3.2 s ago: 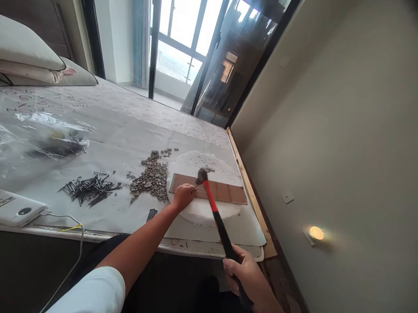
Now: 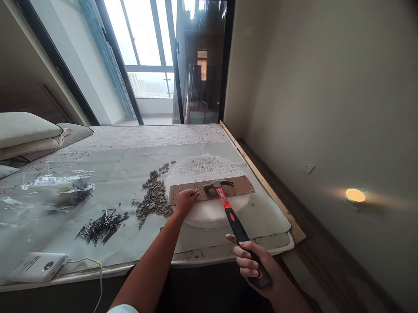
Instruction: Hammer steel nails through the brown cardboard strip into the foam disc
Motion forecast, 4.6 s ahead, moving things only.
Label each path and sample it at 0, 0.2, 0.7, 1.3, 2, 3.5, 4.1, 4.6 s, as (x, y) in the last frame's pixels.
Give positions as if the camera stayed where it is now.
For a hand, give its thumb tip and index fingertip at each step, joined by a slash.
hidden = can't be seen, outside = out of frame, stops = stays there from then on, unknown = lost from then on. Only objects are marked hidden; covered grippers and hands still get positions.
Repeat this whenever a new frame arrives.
red and black claw hammer: (233, 218) (232, 218) (232, 220) (226, 219) (219, 216) (218, 213) (232, 220) (235, 216)
left hand: (199, 193)/(197, 199) (200, 193)/(198, 199) (199, 196)/(198, 201) (197, 200)/(197, 201) (185, 194)/(190, 190) (164, 193)/(170, 189) (168, 233)/(159, 234) (177, 219)/(173, 221)
right hand: (241, 245)/(231, 238) (242, 245)/(231, 237) (239, 247)/(229, 240) (232, 263)/(229, 240) (222, 265)/(223, 237) (222, 251)/(217, 233) (236, 242)/(229, 226) (237, 237)/(236, 231)

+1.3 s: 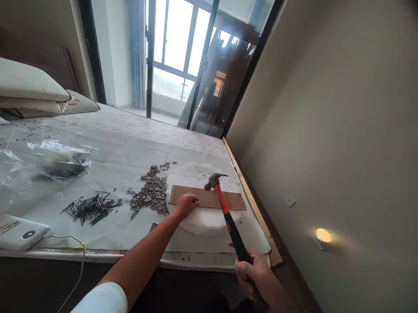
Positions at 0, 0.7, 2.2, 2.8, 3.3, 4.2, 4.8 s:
red and black claw hammer: (231, 225) (228, 221) (225, 218) (235, 228) (238, 225) (242, 220) (242, 221)
steel nail: hidden hidden hidden hidden (176, 216) (204, 197) (204, 199)
left hand: (199, 204)/(199, 205) (189, 196)/(194, 194) (174, 189)/(178, 187) (163, 229)/(156, 228) (182, 216)/(176, 218) (206, 194)/(199, 202) (206, 197)/(199, 203)
right hand: (235, 262)/(229, 245) (229, 260)/(226, 241) (226, 251)/(221, 236) (236, 247)/(230, 233) (237, 244)/(236, 238) (241, 239)/(238, 235) (241, 241)/(239, 236)

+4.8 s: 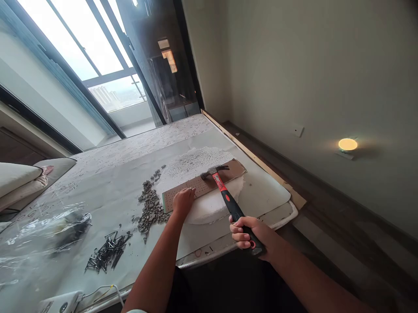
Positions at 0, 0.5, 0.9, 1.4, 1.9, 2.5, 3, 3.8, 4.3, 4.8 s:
red and black claw hammer: (230, 202) (225, 206) (216, 210) (202, 217) (202, 226) (200, 205) (210, 228) (213, 226) (224, 216) (231, 213)
steel nail: (195, 192) (196, 194) (191, 197) (188, 201) (188, 201) (188, 201) hidden hidden hidden hidden
left hand: (194, 190)/(191, 199) (195, 192)/(193, 200) (190, 197)/(189, 202) (170, 195)/(174, 203) (170, 195)/(174, 203) (170, 195)/(175, 201) (171, 194)/(175, 201) (131, 215)/(137, 219) (169, 248)/(163, 250) (166, 238)/(162, 241)
right hand: (235, 226)/(233, 220) (231, 233)/(229, 226) (228, 249)/(227, 235) (223, 265)/(220, 247) (224, 268)/(221, 250) (225, 256)/(223, 241) (230, 273)/(228, 258) (239, 270)/(232, 255) (235, 254)/(233, 240) (243, 252)/(238, 237)

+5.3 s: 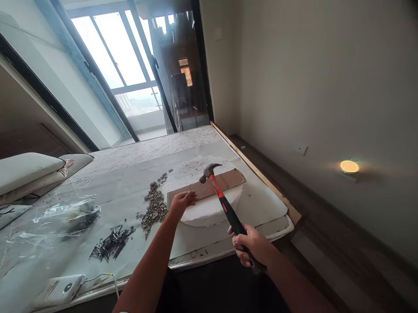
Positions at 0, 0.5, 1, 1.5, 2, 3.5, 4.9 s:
red and black claw hammer: (227, 208) (233, 206) (233, 206) (232, 206) (231, 207) (203, 207) (204, 198)
left hand: (193, 192)/(196, 195) (198, 188)/(195, 198) (198, 189)/(195, 199) (200, 190)/(196, 200) (201, 193)/(197, 201) (184, 201)/(189, 194) (181, 200)/(183, 191)
right hand: (236, 241)/(231, 231) (241, 237)/(236, 229) (241, 237)/(238, 231) (241, 238)/(237, 231) (238, 236)/(235, 229) (221, 253)/(217, 239) (222, 237)/(218, 224)

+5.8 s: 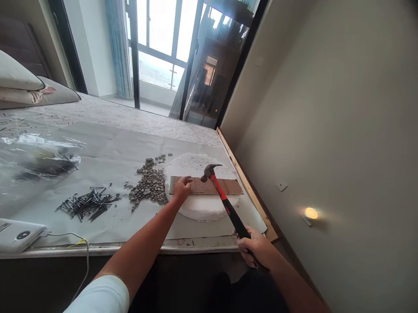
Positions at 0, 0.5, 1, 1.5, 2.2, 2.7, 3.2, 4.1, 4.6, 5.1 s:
red and black claw hammer: (230, 210) (229, 207) (238, 209) (241, 206) (243, 203) (244, 203) (243, 203) (237, 206) (235, 215) (256, 201)
steel nail: hidden hidden hidden (195, 200) (207, 185) (206, 186) (206, 187) (206, 190) hidden hidden
left hand: (189, 185)/(192, 178) (154, 190)/(155, 191) (158, 218)/(156, 217) (198, 191)/(194, 198) (208, 182)/(202, 189) (209, 183)/(201, 189) (208, 185)/(200, 190) (206, 190)/(201, 196) (187, 195)/(188, 193) (179, 196)/(184, 190)
right hand: (239, 244)/(235, 234) (232, 230)/(229, 224) (241, 224)/(239, 219) (242, 220)/(240, 215) (244, 218)/(241, 214) (245, 218)/(242, 214) (245, 219)/(241, 215) (238, 225)/(234, 222) (245, 248)/(240, 237) (252, 241)/(248, 231)

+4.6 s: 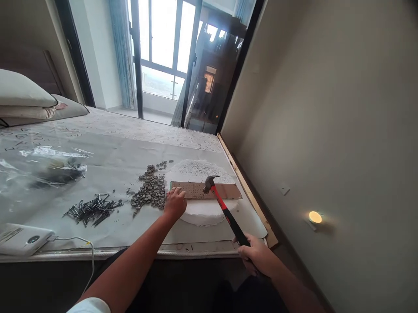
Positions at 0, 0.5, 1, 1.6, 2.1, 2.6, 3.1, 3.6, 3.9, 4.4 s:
red and black claw hammer: (229, 217) (247, 203) (223, 216) (230, 211) (240, 209) (244, 208) stops
steel nail: hidden hidden hidden hidden (163, 216) (202, 189) (205, 189) stops
left hand: (185, 199)/(187, 197) (178, 200)/(183, 195) (170, 194)/(175, 191) (157, 229)/(154, 231) (167, 214)/(164, 214) (205, 186)/(197, 197) (207, 185)/(201, 192) (209, 185)/(202, 192) stops
right hand: (239, 249)/(234, 239) (243, 242)/(240, 232) (226, 249)/(224, 242) (232, 228)/(231, 223) (240, 223)/(240, 220) (246, 211)/(237, 213) stops

